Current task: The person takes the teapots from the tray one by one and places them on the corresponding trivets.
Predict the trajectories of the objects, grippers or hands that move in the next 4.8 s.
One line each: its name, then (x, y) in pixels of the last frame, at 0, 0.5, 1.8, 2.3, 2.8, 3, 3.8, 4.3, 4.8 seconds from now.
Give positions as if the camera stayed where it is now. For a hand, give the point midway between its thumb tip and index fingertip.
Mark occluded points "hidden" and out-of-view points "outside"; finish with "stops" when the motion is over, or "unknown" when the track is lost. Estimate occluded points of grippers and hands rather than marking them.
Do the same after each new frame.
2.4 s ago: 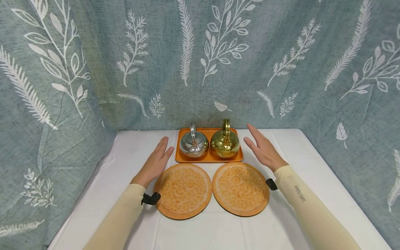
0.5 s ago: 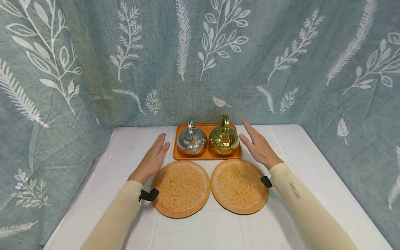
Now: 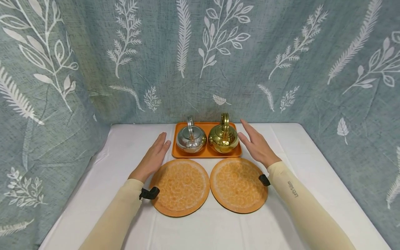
right hand: (230, 126) (229, 125) (226, 121) (225, 119) (223, 117) (223, 116) (221, 117) (217, 120) (216, 121)

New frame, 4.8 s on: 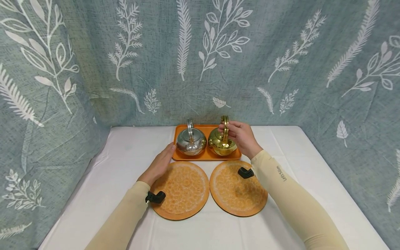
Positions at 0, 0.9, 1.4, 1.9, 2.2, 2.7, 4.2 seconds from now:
gold teapot: (223, 140) (223, 141) (223, 142) (224, 141) (225, 142) (227, 144) (232, 149)
right hand: (216, 123) (215, 123) (217, 123) (218, 123) (219, 123) (220, 124) (226, 129)

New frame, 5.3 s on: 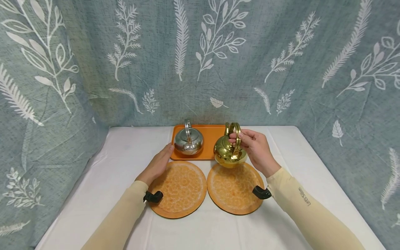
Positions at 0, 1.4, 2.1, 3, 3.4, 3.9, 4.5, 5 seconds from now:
gold teapot: (231, 151) (234, 161) (236, 166) (240, 174) (242, 177) (241, 180) (240, 182) (239, 183)
right hand: (226, 132) (231, 143) (234, 147) (237, 155) (239, 159) (240, 161) (237, 163) (237, 165)

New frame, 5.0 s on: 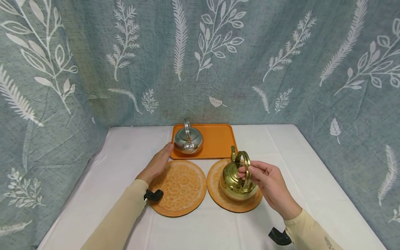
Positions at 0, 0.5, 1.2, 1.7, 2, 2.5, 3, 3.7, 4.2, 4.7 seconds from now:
right hand: (236, 164) (244, 161) (250, 154) (251, 149) (251, 147) (250, 140) (249, 139) (244, 129) (239, 123) (236, 118)

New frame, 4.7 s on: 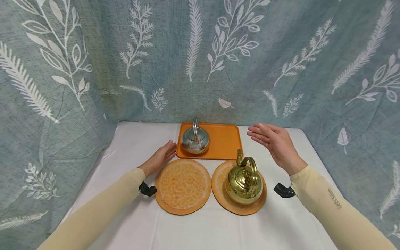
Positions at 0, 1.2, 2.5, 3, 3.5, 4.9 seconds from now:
right hand: (246, 124) (231, 117) (218, 115) (214, 116) (211, 116) (202, 117)

